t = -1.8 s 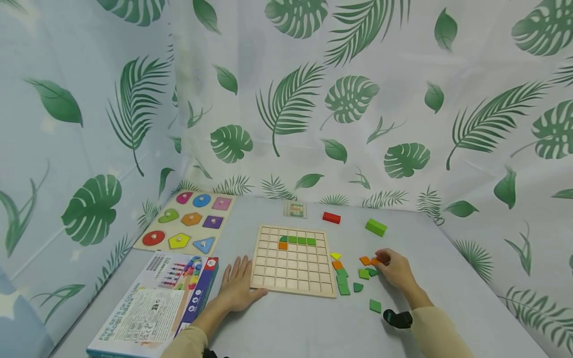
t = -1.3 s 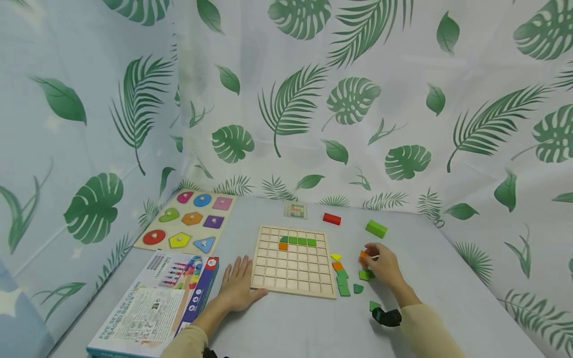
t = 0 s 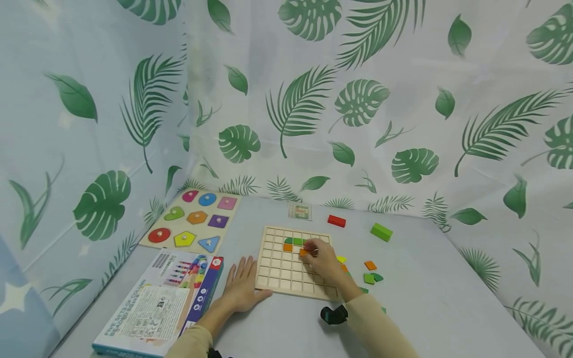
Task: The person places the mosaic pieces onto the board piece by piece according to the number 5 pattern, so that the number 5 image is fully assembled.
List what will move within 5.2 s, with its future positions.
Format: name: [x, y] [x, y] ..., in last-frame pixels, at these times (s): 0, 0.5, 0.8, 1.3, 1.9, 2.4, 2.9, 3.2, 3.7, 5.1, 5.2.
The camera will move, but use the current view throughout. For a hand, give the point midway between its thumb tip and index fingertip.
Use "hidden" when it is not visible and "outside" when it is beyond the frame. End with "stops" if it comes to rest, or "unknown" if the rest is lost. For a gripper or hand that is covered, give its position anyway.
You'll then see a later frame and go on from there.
orange square tile: [304, 253] [288, 253] stops
orange square tile: [371, 266] [371, 266] [371, 266] [371, 266] [371, 266] [372, 265] [373, 265] [373, 265] [371, 264] [320, 252] [316, 252]
right hand: [313, 249] [298, 249] [297, 250] [298, 250] [321, 247] [354, 250] [380, 257] [381, 261] [381, 262] [330, 248] [325, 248]

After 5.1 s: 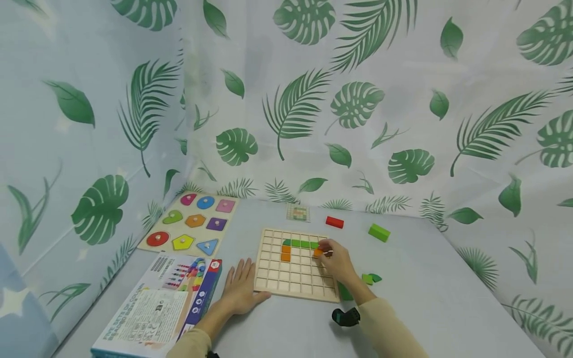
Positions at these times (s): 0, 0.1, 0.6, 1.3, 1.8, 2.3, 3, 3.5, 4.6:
orange square tile: [318, 253] [314, 253] [299, 255] stops
orange square tile: hidden hidden hidden hidden hidden hidden [343, 266] [346, 262] [321, 257]
right hand: [328, 249] [323, 249] [309, 251] [306, 252] [325, 249] [344, 253] [348, 260] [351, 262] [329, 252]

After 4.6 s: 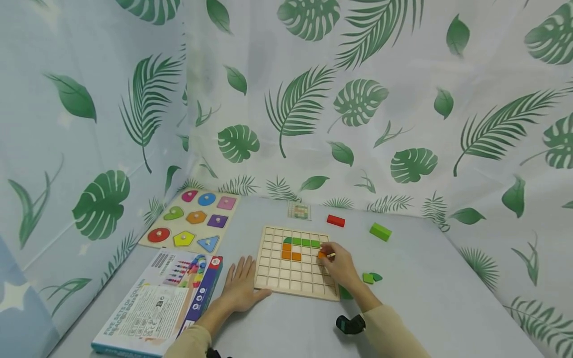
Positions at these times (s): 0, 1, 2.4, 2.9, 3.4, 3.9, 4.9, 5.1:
orange square tile: [322, 256] [307, 257] stops
yellow quarter-circle tile: [339, 258] [339, 258] [339, 258] [339, 258] [339, 256] [337, 258] [325, 257] [320, 257]
right hand: [330, 251] [315, 252] [339, 246] [351, 250] [350, 253] [347, 254] [333, 253] [328, 253]

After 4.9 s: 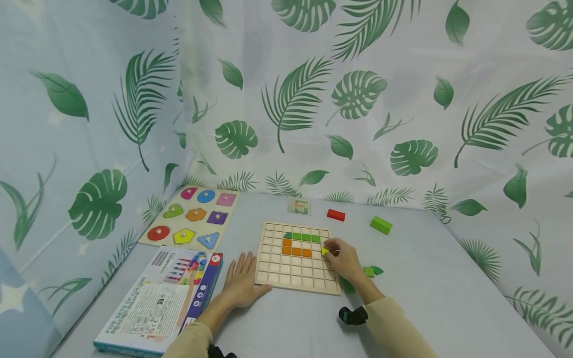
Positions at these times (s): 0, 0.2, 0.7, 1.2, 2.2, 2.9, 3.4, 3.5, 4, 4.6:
green square tile: [348, 274] [348, 274] [348, 274] [348, 274] [348, 274] [348, 274] [351, 271] [350, 271] [341, 261] [321, 261]
right hand: [333, 248] [328, 248] [324, 250] [326, 250] [348, 248] [358, 261] [359, 267] [359, 267] [351, 257] [330, 257]

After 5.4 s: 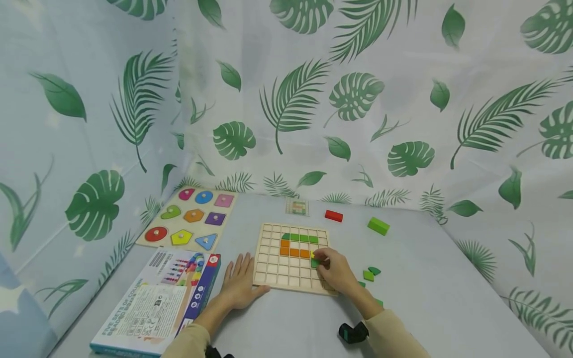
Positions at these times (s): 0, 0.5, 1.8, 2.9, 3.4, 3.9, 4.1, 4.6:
green square tile: [343, 280] [343, 280] [342, 278] [333, 268] [322, 270] [316, 273] stops
right hand: [325, 259] [341, 255] [352, 274] [343, 265] [332, 267] [328, 269] stops

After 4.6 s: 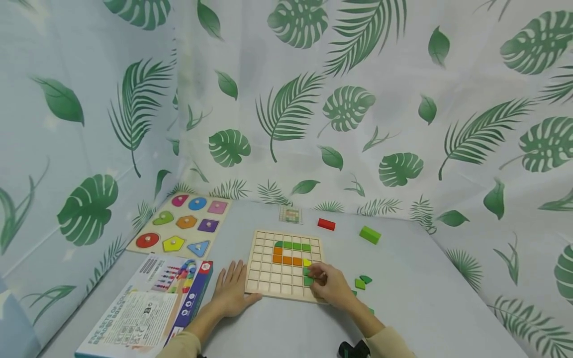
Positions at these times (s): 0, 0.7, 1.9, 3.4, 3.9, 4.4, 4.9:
dark green quarter-circle tile: hidden [352, 293] [351, 292] [318, 284] [311, 291] stops
right hand: [319, 275] [348, 263] [358, 289] [327, 281] [317, 288] stops

